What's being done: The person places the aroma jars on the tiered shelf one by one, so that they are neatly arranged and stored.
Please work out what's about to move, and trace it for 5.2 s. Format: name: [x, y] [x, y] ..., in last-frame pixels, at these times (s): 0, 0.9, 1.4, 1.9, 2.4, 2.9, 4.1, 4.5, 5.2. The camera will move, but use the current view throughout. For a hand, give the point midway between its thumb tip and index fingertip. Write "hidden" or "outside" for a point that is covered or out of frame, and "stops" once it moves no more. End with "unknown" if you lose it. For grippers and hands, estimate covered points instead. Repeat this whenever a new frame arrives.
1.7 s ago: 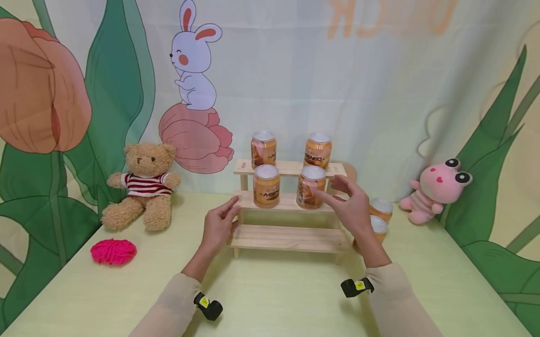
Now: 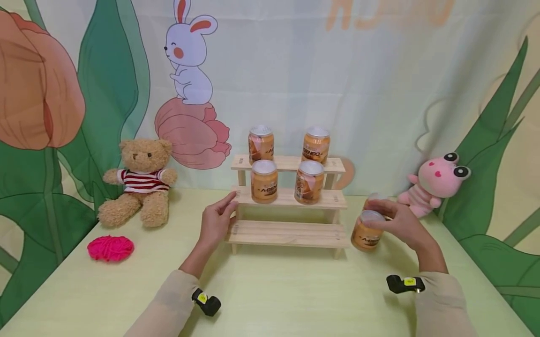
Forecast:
orange aroma jar: [367, 231] [368, 231] [367, 232] [369, 229] [369, 223] [354, 221] [297, 224] [285, 223] [273, 220]
right hand: [358, 209] [360, 216] [358, 219] [364, 217] [362, 211] [350, 207] [295, 211] [284, 210] [271, 209]

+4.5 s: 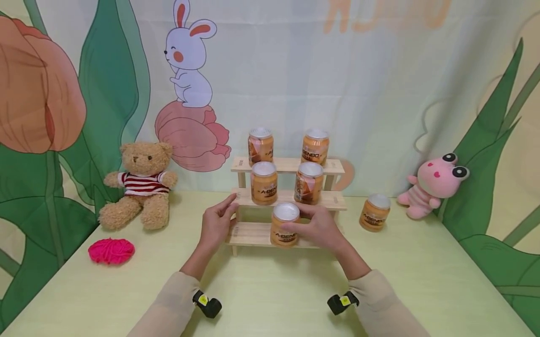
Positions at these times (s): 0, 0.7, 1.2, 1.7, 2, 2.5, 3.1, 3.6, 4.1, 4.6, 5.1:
orange aroma jar: [285, 225] [273, 222] [269, 221] stops
right hand: [284, 211] [271, 210] [267, 208] [266, 209] [270, 208] [293, 202] [343, 183] [357, 187] [368, 193] [370, 198] [368, 203]

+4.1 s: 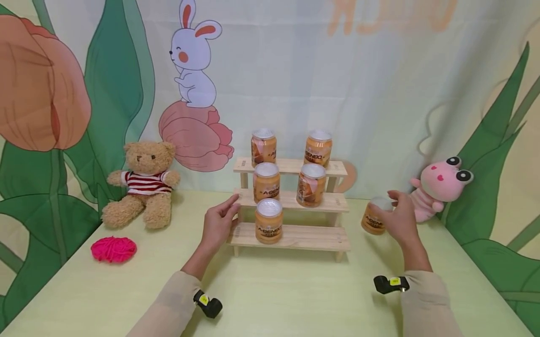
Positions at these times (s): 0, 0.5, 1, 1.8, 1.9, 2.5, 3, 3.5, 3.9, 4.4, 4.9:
orange aroma jar: [376, 216] [377, 215] [378, 216] [377, 215] [377, 216] [378, 209] [376, 202] [369, 206] [342, 219] [321, 223] [313, 225]
right hand: [371, 195] [373, 201] [371, 205] [372, 202] [372, 202] [375, 197] [375, 188] [365, 191] [338, 203] [320, 212] [313, 214]

